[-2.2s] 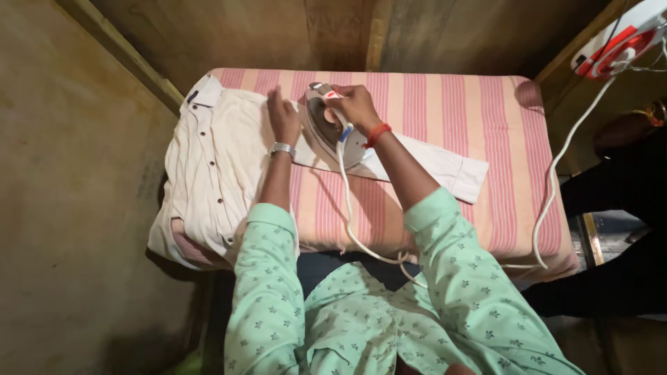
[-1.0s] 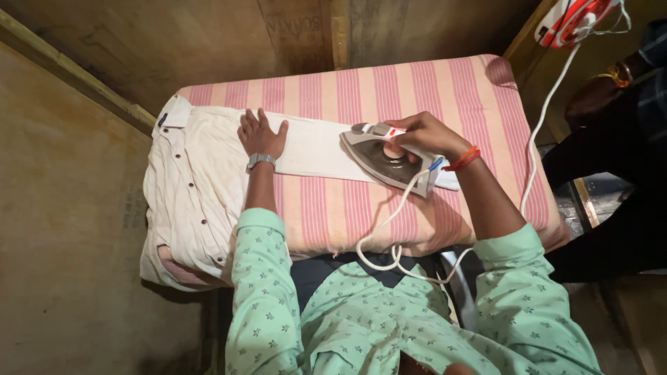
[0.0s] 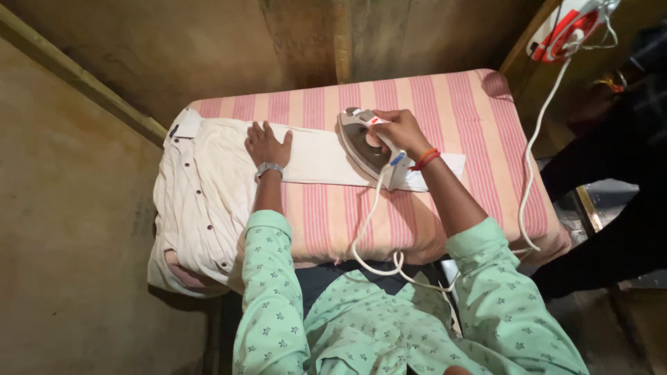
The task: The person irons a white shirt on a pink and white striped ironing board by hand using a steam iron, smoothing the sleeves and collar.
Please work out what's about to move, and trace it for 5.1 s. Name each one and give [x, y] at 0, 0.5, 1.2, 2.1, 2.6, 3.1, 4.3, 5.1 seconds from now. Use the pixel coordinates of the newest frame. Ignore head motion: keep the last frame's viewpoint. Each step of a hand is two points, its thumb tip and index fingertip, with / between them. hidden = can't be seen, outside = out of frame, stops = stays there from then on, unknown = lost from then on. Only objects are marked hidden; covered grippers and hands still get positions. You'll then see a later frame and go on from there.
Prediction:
white and grey steam iron: [370, 148] [407, 163] [461, 173] [502, 174] [509, 158] [495, 152] [530, 84] [496, 66]
left hand: [290, 132]/[264, 120] [291, 134]/[264, 122] [295, 134]/[270, 121] [411, 155]/[397, 129] [430, 177]/[418, 150] stops
right hand: [375, 126]/[372, 115] [411, 144]/[407, 132] [455, 169]/[449, 153] [490, 173]/[490, 157] [486, 159]/[491, 146] [484, 159]/[492, 143] [523, 119]/[537, 113] [494, 94]/[499, 77]

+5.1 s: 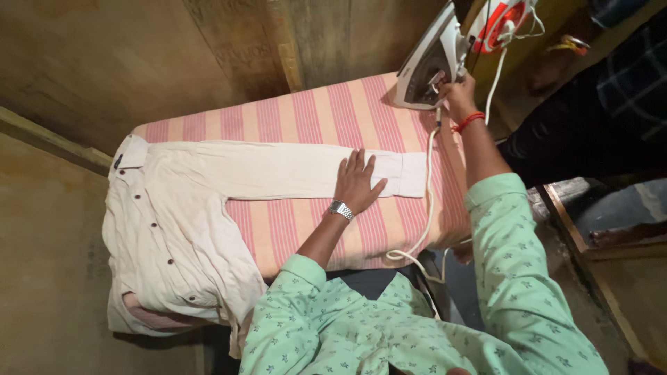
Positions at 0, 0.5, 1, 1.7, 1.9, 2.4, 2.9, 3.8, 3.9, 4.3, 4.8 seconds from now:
white button-up shirt: [193, 213] [193, 213] [193, 213] [193, 213] [193, 213] [199, 227] [199, 236] [163, 149] [196, 176] [198, 178] [194, 174]
left hand: [386, 180]/[371, 155] [403, 200]/[395, 165] [424, 198]/[416, 162] [269, 155]/[235, 141] [194, 161]/[192, 138] [202, 182]/[205, 169] [188, 195]/[173, 190] [159, 213]/[162, 210] [187, 230]/[192, 224] [196, 250]/[196, 243] [250, 174]/[244, 178]
right hand: [441, 86]/[444, 69] [427, 186]/[449, 154] [526, 206]/[553, 200] [480, 166]/[524, 162] [407, 169]/[404, 145] [399, 178]/[397, 171] [408, 182]/[399, 165] [405, 148]/[404, 144] [408, 171]/[405, 159] [424, 180]/[417, 171] [397, 153]/[401, 147]

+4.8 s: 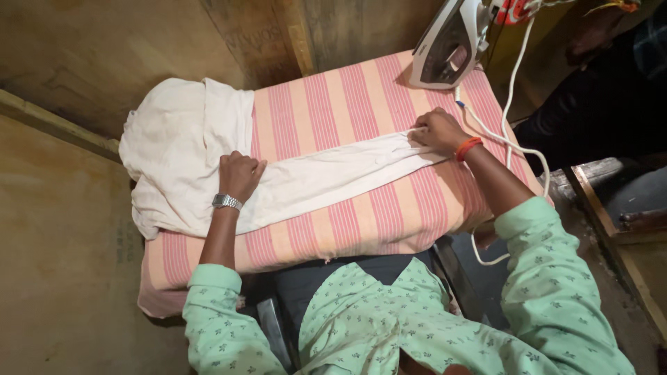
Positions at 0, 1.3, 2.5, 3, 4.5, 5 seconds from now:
white and grey steam iron: [446, 44] [446, 44] [446, 44] [446, 44] [435, 41] [397, 162]
left hand: [264, 162]/[258, 167] [249, 196]/[248, 181] [293, 180]/[273, 156] [327, 171]/[305, 148] [325, 175]/[303, 152] [320, 176]/[302, 153]
right hand: [413, 135]/[417, 128] [428, 144]/[421, 134] [382, 154]/[395, 122] [348, 162]/[361, 130] [455, 47]/[461, 35] [412, 161]/[404, 152]

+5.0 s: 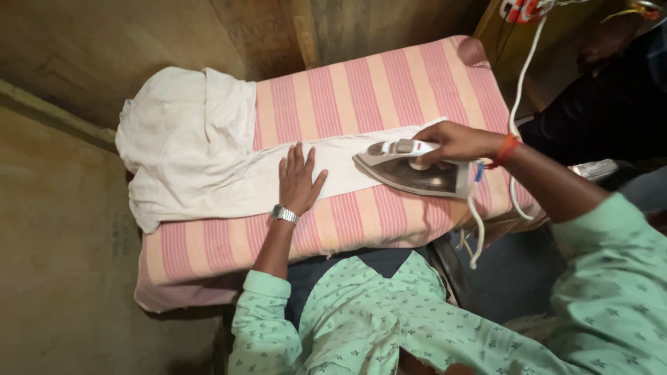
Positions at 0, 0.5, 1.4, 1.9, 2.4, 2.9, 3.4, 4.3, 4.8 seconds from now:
white and grey steam iron: [417, 168] [375, 169] [271, 198] [278, 192] [258, 187] [262, 180] [295, 166] [303, 164] [328, 169]
left hand: [325, 174]/[307, 150] [239, 197]/[232, 182] [178, 206]/[165, 202] [169, 208]/[158, 204] [163, 207]/[142, 201] [215, 229]/[216, 206] [208, 212]/[200, 201] [210, 223]/[215, 202] [266, 182]/[260, 162]
right hand: [421, 164]/[412, 154] [384, 163]/[361, 146] [265, 196]/[242, 187] [271, 185]/[249, 176] [249, 177]/[232, 167] [253, 170]/[238, 156] [290, 151]/[277, 141] [300, 151]/[287, 135] [330, 155]/[314, 140]

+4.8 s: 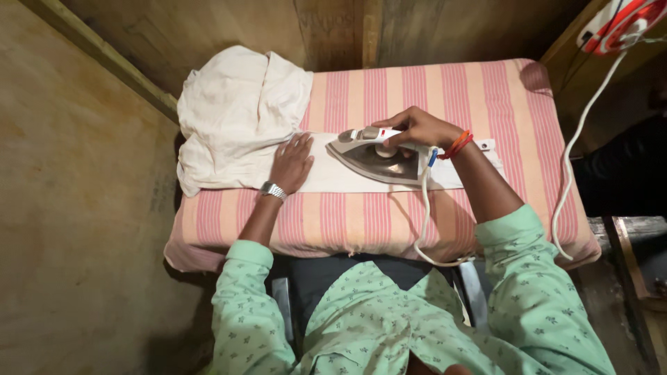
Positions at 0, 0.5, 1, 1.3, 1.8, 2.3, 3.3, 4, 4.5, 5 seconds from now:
white and grey steam iron: [384, 156] [346, 141] [343, 145] [342, 143] [321, 152] [297, 170] [355, 176] [339, 179] [334, 174] [360, 174]
left hand: [313, 159]/[311, 139] [276, 154]/[273, 138] [250, 164]/[233, 151] [243, 163]/[228, 151] [237, 163]/[216, 155] [233, 161]/[216, 153] [230, 159]/[215, 152] [338, 146]/[301, 111] [338, 166]/[333, 115] [378, 167]/[356, 153]
right hand: [388, 143]/[373, 127] [344, 129]/[335, 114] [341, 131]/[328, 119] [338, 131]/[325, 120] [313, 141]/[300, 133] [291, 160]/[274, 152] [354, 167]/[335, 155] [469, 137]/[497, 125] [487, 144]/[498, 148] [491, 141]/[497, 150]

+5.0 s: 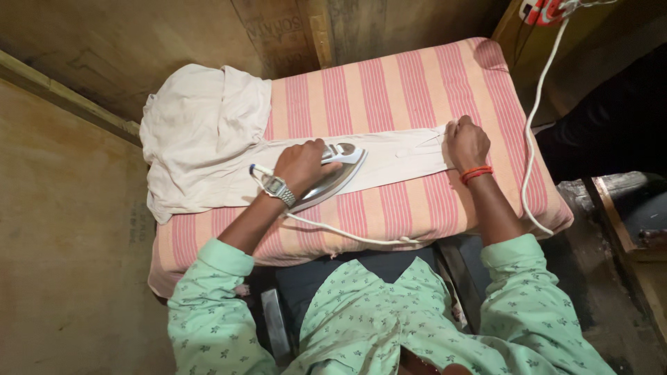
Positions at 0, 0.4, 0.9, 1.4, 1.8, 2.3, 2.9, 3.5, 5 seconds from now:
white and grey steam iron: [323, 175] [330, 168] [311, 164] [339, 146] [331, 150] [370, 141] [310, 157] [244, 195] [282, 192]
left hand: [340, 166]/[316, 156] [348, 163]/[325, 152] [332, 150]/[310, 140] [358, 134]/[336, 123] [352, 142]/[330, 128] [395, 128]/[376, 114] [328, 138]/[306, 133] [255, 167]/[228, 172] [301, 183]/[276, 172]
right hand: [451, 122]/[460, 129] [409, 155]/[410, 142] [401, 165]/[413, 133] [402, 165]/[415, 132] [411, 163]/[431, 128] [428, 152]/[442, 127] [398, 160]/[398, 133] [392, 164]/[398, 134] [402, 157]/[406, 132]

